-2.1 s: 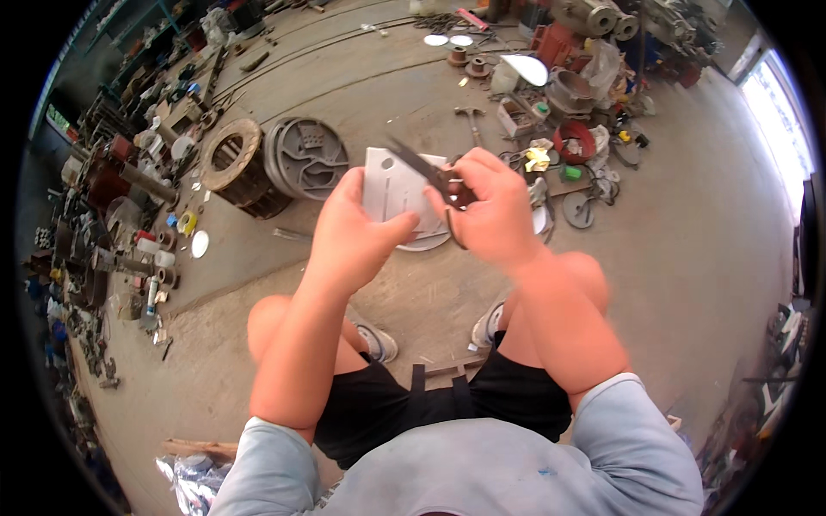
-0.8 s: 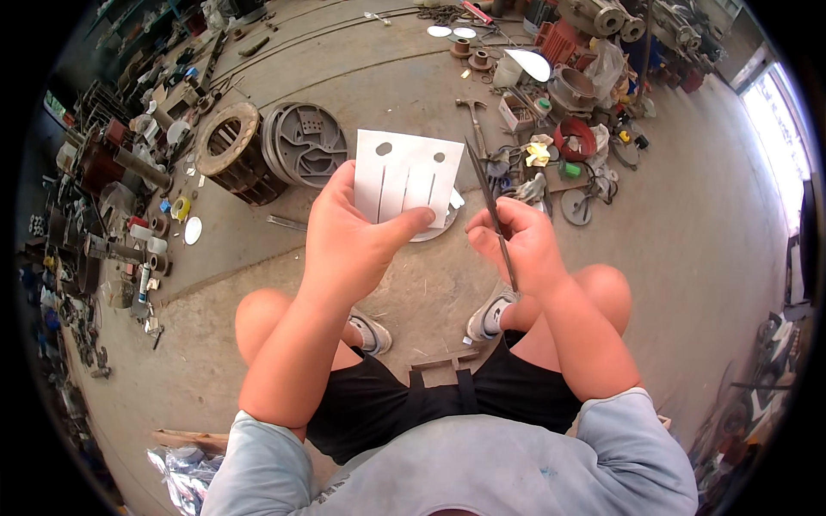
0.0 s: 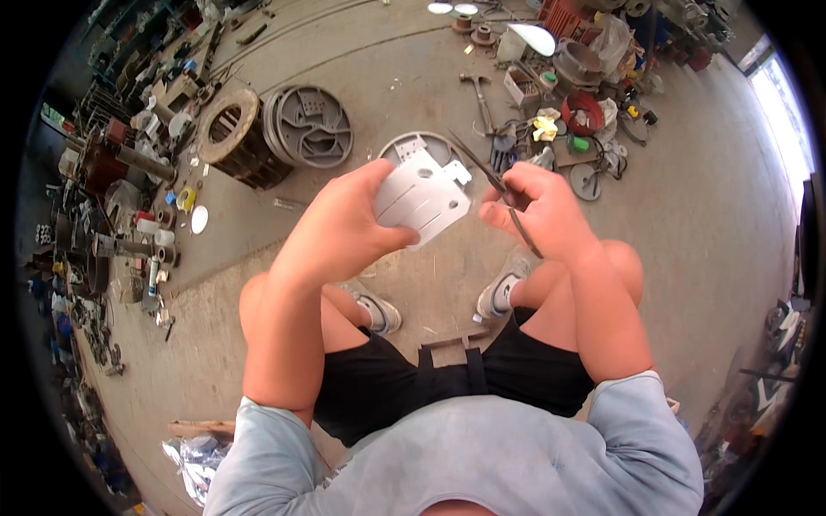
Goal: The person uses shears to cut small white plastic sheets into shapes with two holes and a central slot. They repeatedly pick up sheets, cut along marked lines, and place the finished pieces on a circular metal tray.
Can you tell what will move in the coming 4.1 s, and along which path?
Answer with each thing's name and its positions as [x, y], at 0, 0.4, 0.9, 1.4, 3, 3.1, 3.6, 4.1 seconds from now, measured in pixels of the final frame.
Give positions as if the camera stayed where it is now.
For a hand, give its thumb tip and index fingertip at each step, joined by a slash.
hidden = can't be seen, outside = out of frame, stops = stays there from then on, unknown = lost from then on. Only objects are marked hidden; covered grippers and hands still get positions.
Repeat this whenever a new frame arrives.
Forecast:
dark metal shears: [501, 190] [487, 211] [494, 223] [506, 175] [478, 220] [478, 220] [474, 220] [472, 203]
white slotted plastic sheet with two holes: [421, 199] [418, 229] [419, 241] [439, 182] [406, 188] [406, 188] [406, 184] [395, 164]
left hand: [411, 231]/[400, 188] [398, 255]/[393, 217] [394, 262]/[393, 227] [438, 221]/[428, 177] [392, 151]/[416, 159] [393, 152]/[416, 159] [386, 144]/[411, 150] [367, 129]/[393, 136]
right hand: [477, 218]/[505, 206] [485, 242]/[512, 221] [489, 258]/[516, 231] [476, 198]/[481, 196] [473, 255]/[506, 252] [472, 255]/[506, 251] [469, 258]/[507, 248] [458, 228]/[487, 241]

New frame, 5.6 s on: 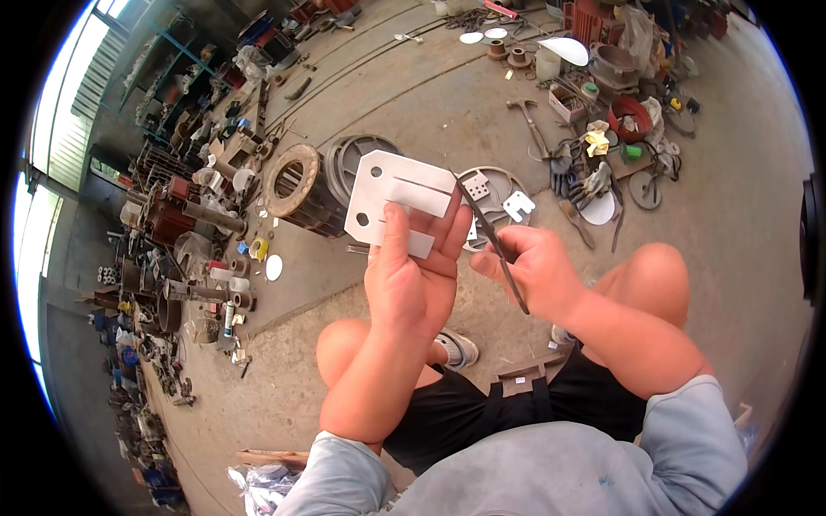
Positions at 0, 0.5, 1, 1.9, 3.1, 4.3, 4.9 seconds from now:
dark metal shears: [490, 236] [491, 234] [485, 243] [479, 261] [477, 270] [481, 286] [478, 288]
white slotted plastic sheet with two holes: [399, 203] [389, 201] [383, 199] [397, 193] [377, 192] [414, 192] [417, 197]
left hand: [385, 206]/[408, 180] [376, 205]/[398, 177] [368, 203]/[390, 174] [366, 202]/[403, 169] [349, 204]/[382, 169] [385, 188]/[427, 177] [389, 191]/[432, 180]
right hand: [468, 261]/[508, 273] [473, 260]/[498, 270] [466, 272]/[503, 267] [458, 287]/[501, 285] [459, 295]/[497, 293] [468, 307]/[508, 317] [463, 308]/[505, 317]

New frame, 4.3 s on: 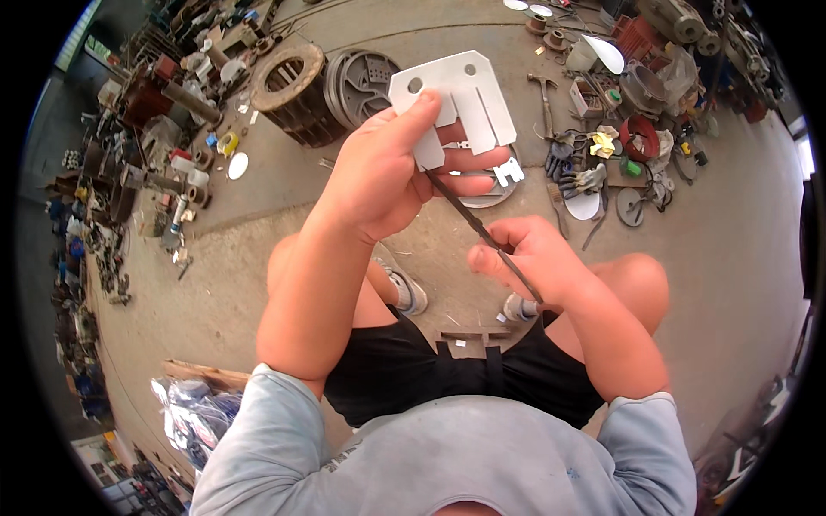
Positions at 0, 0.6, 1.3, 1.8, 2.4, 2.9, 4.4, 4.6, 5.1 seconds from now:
dark metal shears: [483, 232] [480, 234] [480, 233] [493, 217] [497, 213] [497, 218] [508, 209] [517, 190] [615, 206]
white slotted plastic sheet with two holes: [452, 107] [453, 113] [454, 114] [441, 107] [458, 123] [436, 109] [419, 103] [403, 96] [397, 107]
left hand: [426, 89]/[467, 99] [430, 93]/[471, 104] [433, 94]/[470, 104] [419, 88]/[461, 99] [439, 105]/[473, 116] [415, 94]/[452, 97] [394, 87]/[433, 87] [381, 83]/[412, 81] [430, 224]/[426, 224]
right hand: [466, 250]/[498, 275] [462, 250]/[495, 273] [463, 251]/[497, 274] [475, 235]/[500, 264] [479, 226]/[493, 256] [477, 233]/[499, 261] [490, 224]/[506, 255] [500, 197]/[505, 232] [598, 198]/[573, 220]

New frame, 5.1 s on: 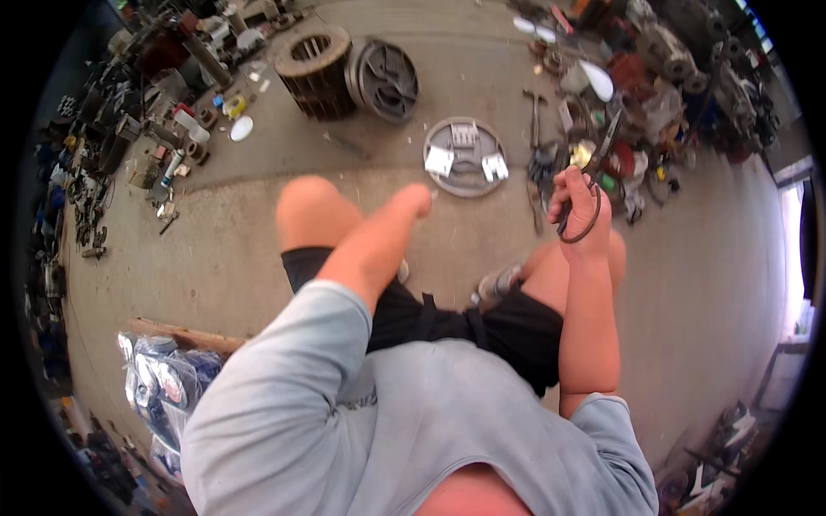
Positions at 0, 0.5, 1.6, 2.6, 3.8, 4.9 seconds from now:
dark metal shears: [589, 174] [431, 268] [534, 96] [481, 132] stops
white slotted plastic sheet with two holes: [428, 87] [417, 95] [448, 118] [464, 142] stops
left hand: [424, 202]/[420, 202] [419, 93]/[411, 100] [443, 116]/[442, 118] [451, 152]/[458, 135] stops
right hand: [576, 165]/[556, 185] [416, 260]/[400, 271] [518, 94]/[518, 102] [479, 144]/[487, 140] stops

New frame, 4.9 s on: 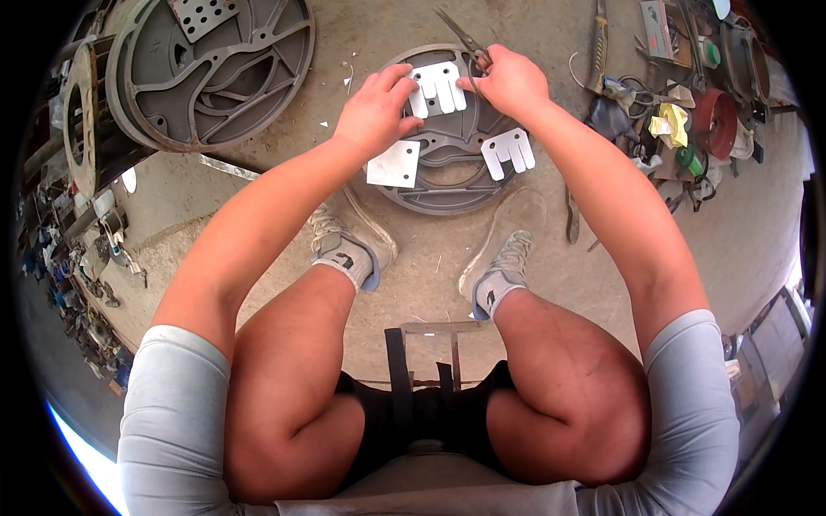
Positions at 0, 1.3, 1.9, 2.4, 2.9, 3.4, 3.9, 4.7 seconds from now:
dark metal shears: [475, 50] [498, 94] [496, 87] [492, 85] [491, 83] [503, 89] [498, 105] [483, 124]
left hand: [415, 119]/[412, 89] [411, 101]/[430, 76] stops
right hand: [463, 83]/[488, 67] [487, 113]/[528, 109] [485, 111]/[523, 99] [483, 107]/[520, 94] [485, 107]/[521, 93] [493, 111]/[531, 100] [486, 122]/[527, 121] [468, 130]/[501, 152]

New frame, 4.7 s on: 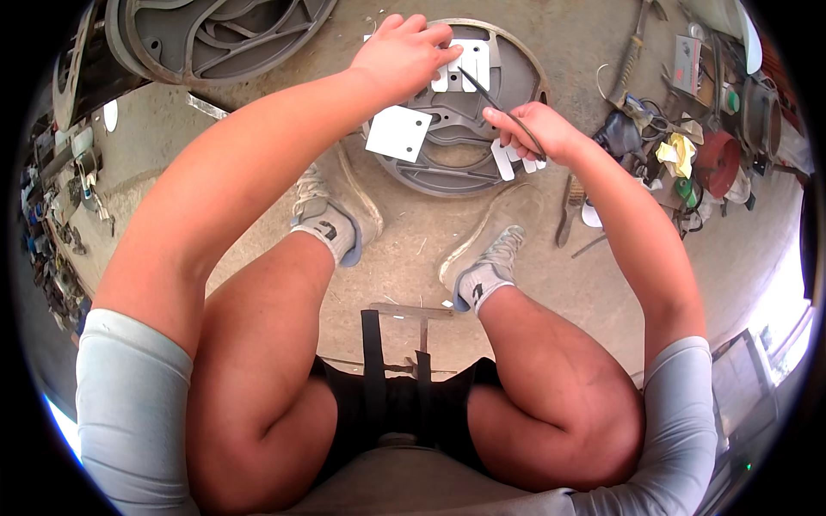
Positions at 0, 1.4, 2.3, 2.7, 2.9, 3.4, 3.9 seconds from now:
dark metal shears: [501, 111] [488, 114] [574, 167] [577, 167] [584, 172] [575, 166] [571, 168]
white slotted plastic sheet with two holes: [461, 63] hidden [463, 64] [472, 64] [502, 122] [530, 157] [530, 157]
white square plastic sheet with two holes: [398, 133] [398, 133] [398, 133] [398, 133] [398, 133] [398, 133] [414, 139]
right hand: [485, 113]/[512, 143] [470, 113]/[497, 146] [560, 158]/[546, 181] [567, 159]/[551, 179] [572, 163]/[556, 183] [566, 153]/[550, 172] [559, 157]/[545, 177]

